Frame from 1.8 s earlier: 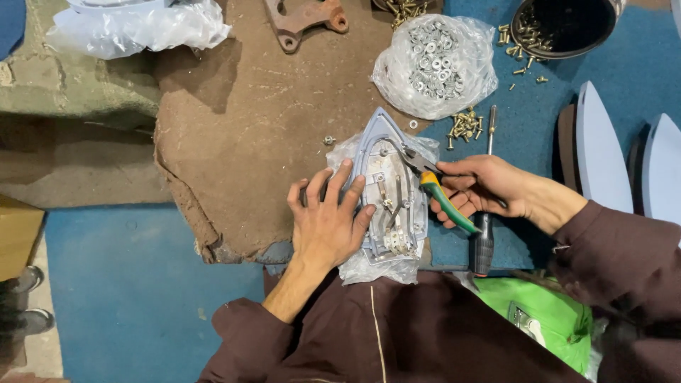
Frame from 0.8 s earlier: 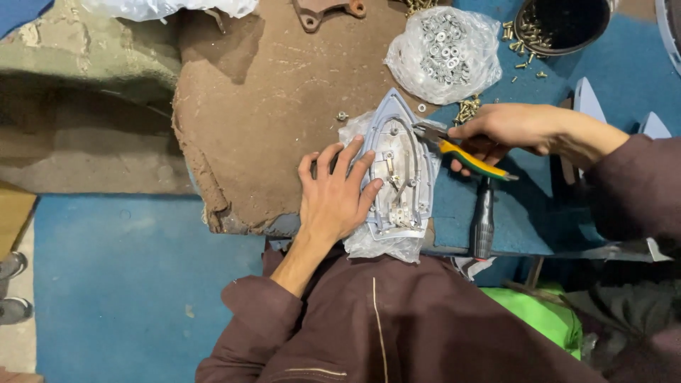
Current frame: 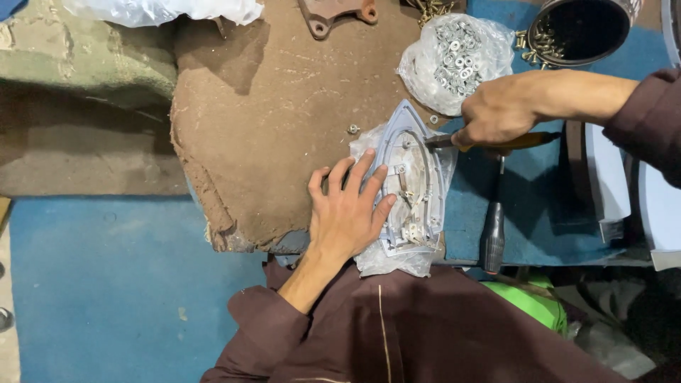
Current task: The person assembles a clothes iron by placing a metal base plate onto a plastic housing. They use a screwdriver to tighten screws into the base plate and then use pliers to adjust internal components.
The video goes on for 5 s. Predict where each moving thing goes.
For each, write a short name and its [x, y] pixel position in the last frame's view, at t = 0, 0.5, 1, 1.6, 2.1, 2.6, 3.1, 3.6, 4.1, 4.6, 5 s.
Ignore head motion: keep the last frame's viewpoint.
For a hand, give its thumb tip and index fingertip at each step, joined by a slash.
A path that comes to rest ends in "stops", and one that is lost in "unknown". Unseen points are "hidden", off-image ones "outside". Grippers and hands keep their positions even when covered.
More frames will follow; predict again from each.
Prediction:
pliers with yellow-green handle: [470, 140] [470, 155] [450, 161] [430, 162] [429, 154] [442, 152] [432, 145] [435, 138] [442, 142] [431, 127] [435, 133]
right hand: [451, 143]/[499, 137] [461, 164]/[516, 171] [445, 148]/[446, 183] [422, 144]/[468, 150] [423, 140]/[435, 180] [434, 148]/[463, 175] [423, 149]/[476, 150] [426, 139]/[457, 132] [436, 145]/[494, 155] [439, 145]/[474, 130] [444, 154]/[479, 140]

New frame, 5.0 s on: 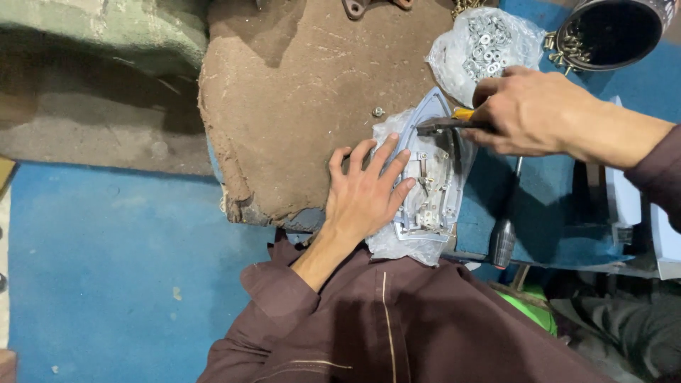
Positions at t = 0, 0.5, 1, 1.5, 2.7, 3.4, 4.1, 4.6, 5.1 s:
pliers with yellow-green handle: [459, 120] [454, 142] [460, 128] [458, 118] [450, 130] [454, 125] [528, 142] [545, 165] [545, 165]
black-handled screwdriver: [510, 210] [510, 210] [510, 210] [510, 210] [510, 210] [510, 210] [510, 210] [507, 207] [531, 83]
left hand: [412, 179]/[405, 154] [411, 177]/[403, 153] [411, 175]/[402, 149] [411, 171]/[402, 147] [412, 176]/[405, 152] [411, 176]/[403, 155] [415, 178]/[406, 155] [414, 180]/[406, 153] [416, 178]/[407, 140]
right hand: [466, 141]/[501, 132] [459, 128]/[460, 170] [460, 107]/[472, 146] [447, 98]/[488, 108] [459, 148]/[479, 142] [461, 147]/[466, 135] [523, 154]/[530, 174] [480, 219]/[514, 231] [501, 98]/[511, 77]

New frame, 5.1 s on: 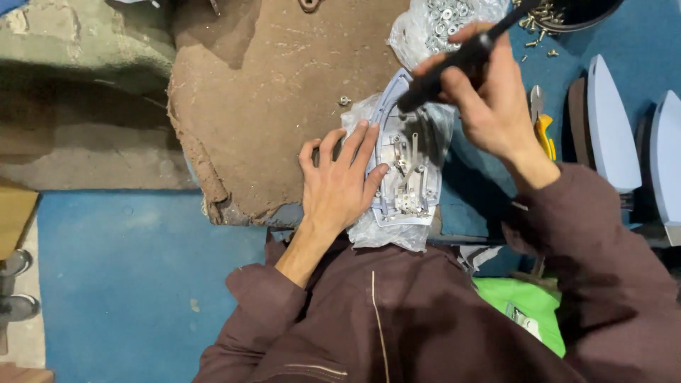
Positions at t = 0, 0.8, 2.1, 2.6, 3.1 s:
black-handled screwdriver: [473, 51] [494, 1] [475, 192] stops
left hand: [384, 164]/[372, 127] [372, 162]/[369, 126] [376, 151]/[367, 118] unknown
right hand: [447, 70]/[454, 48] [502, 2]/outside unknown

